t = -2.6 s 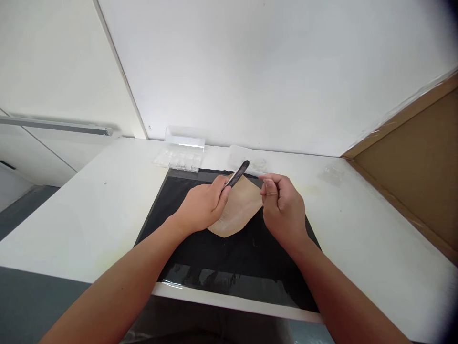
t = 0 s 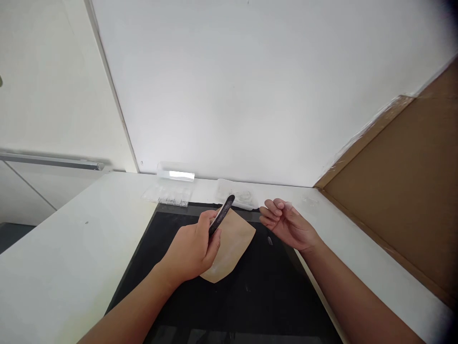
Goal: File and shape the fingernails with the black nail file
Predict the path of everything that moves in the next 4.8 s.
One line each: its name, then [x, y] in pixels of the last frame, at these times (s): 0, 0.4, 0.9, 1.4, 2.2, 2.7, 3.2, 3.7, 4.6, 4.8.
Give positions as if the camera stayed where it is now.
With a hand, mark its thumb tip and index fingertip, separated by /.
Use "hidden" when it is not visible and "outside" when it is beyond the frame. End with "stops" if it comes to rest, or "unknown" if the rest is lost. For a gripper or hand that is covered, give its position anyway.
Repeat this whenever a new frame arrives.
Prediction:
black nail file: [216, 223] [208, 214] [212, 213] [229, 222] [228, 227] [226, 224] [226, 225] [225, 227] [227, 222] [226, 223]
clear artificial nail tip: hidden [245, 215] [246, 207] [243, 213] [238, 215] [234, 216] stops
left hand: [218, 231]/[218, 216] [213, 223]/[206, 209] [211, 217]/[215, 228] [227, 227]/[220, 248] [226, 232]/[222, 250] [224, 232]/[227, 243] [223, 233]/[227, 241] [225, 234]/[229, 238] [222, 235]/[226, 223] [224, 234]/[228, 226]
right hand: [283, 201]/[277, 213] [248, 213]/[248, 217] [251, 210]/[246, 206] [244, 217]/[241, 216] [238, 218]/[241, 227] [236, 219]/[239, 228] stops

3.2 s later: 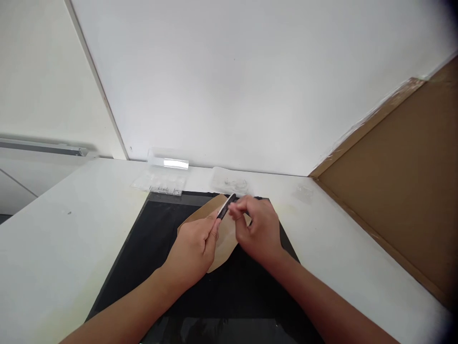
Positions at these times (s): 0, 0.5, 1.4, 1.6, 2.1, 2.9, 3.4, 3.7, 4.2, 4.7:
clear artificial nail tip: [230, 206] [229, 209] [229, 206] [229, 209] [241, 198] hidden hidden hidden hidden hidden
left hand: [218, 224]/[223, 231] [220, 225]/[224, 228] [217, 226]/[221, 213] [219, 225]/[223, 216] [218, 219]/[225, 214] [220, 223]/[226, 224] [221, 226]/[225, 230] [221, 225]/[220, 236] [221, 225]/[221, 237] [220, 224]/[216, 237]
right hand: [231, 207]/[235, 217] [232, 208]/[237, 219] [230, 208]/[235, 218] [229, 209]/[234, 219] [242, 199]/[243, 202] [266, 200]/[280, 194] [275, 205]/[295, 199] [282, 198]/[295, 195] [283, 195]/[283, 189] [284, 189]/[280, 192]

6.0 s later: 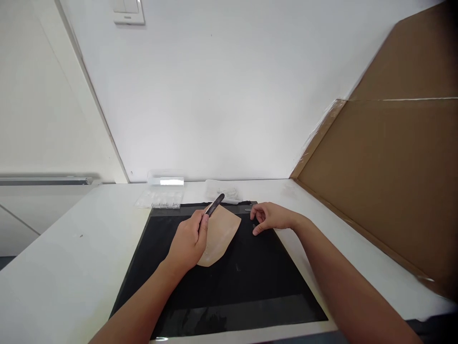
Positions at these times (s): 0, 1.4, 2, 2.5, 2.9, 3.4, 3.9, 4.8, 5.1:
black nail file: [209, 212] [210, 215] [211, 216] stops
clear artificial nail tip: hidden [248, 214] [243, 215] [241, 210] [231, 208] [221, 213] [218, 213] [217, 206] [214, 212]
left hand: [207, 216]/[210, 221] [209, 218]/[210, 225] [210, 220]/[213, 224] [212, 222]/[213, 231] [211, 222]/[211, 232] [215, 223]/[217, 233] [215, 224]/[216, 240] [214, 225]/[219, 218] [214, 224]/[219, 219]
right hand: [255, 233]/[254, 221] [250, 217]/[249, 214] [244, 216]/[245, 217] [243, 209]/[243, 211] [235, 208]/[237, 212] [227, 213]/[229, 217] [226, 212]/[228, 219] [224, 210]/[226, 217] [222, 210]/[225, 217]

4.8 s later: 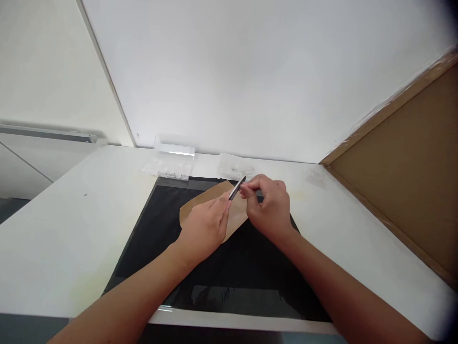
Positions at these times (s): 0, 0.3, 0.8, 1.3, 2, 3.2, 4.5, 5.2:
black nail file: [230, 198] [228, 199] [227, 196] [232, 194] [230, 197] [222, 193] [223, 197] [222, 209]
clear artificial nail tip: [241, 187] [234, 194] [235, 193] [241, 191] [237, 195] hidden hidden hidden
left hand: [229, 207]/[234, 200] [228, 206]/[233, 201] [221, 208]/[228, 194] [217, 207]/[230, 191] [221, 207]/[230, 192] [221, 201]/[225, 194] [222, 204]/[224, 204] [222, 204]/[227, 191]
right hand: [241, 191]/[244, 199] [239, 191]/[241, 199] [239, 192]/[241, 200] [241, 190]/[244, 198] [241, 191]/[242, 199] [262, 176]/[255, 176] [287, 182]/[294, 167] [307, 180]/[314, 180]

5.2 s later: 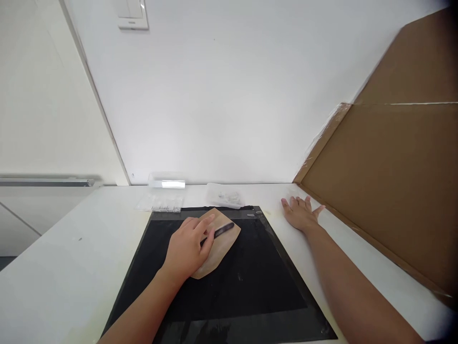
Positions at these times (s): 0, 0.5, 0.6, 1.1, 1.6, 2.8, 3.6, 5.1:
left hand: [211, 230]/[214, 217] [192, 214]/[200, 211] [181, 205]/[190, 197] [167, 210]/[162, 196] [176, 218]/[165, 206] [170, 214]/[154, 199] [175, 207]/[178, 203] [159, 214]/[169, 214]
right hand: [284, 198]/[291, 197] [282, 202]/[290, 200] [281, 202]/[289, 200] [280, 203]/[288, 200] [279, 204]/[286, 200] [277, 205]/[283, 199] stops

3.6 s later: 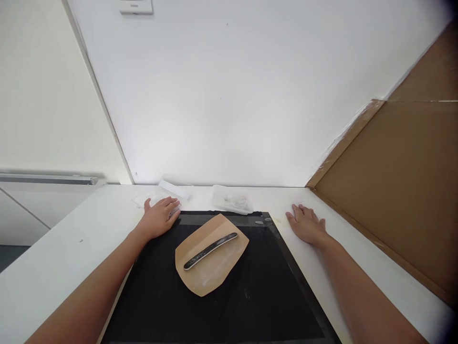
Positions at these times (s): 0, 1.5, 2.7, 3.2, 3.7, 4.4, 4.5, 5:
left hand: [178, 210]/[182, 205] [162, 218]/[172, 217] [172, 219]/[171, 220] [171, 215]/[170, 218] [181, 209]/[181, 214] [200, 236]/[199, 238] [201, 238]/[201, 241] [204, 242]/[206, 242]
right hand: [288, 211]/[294, 205] [288, 212]/[292, 205] [288, 212]/[293, 205] [288, 211]/[293, 205] [293, 206]/[297, 207] [294, 212]/[303, 212] [294, 212]/[302, 212] [300, 211]/[308, 210]

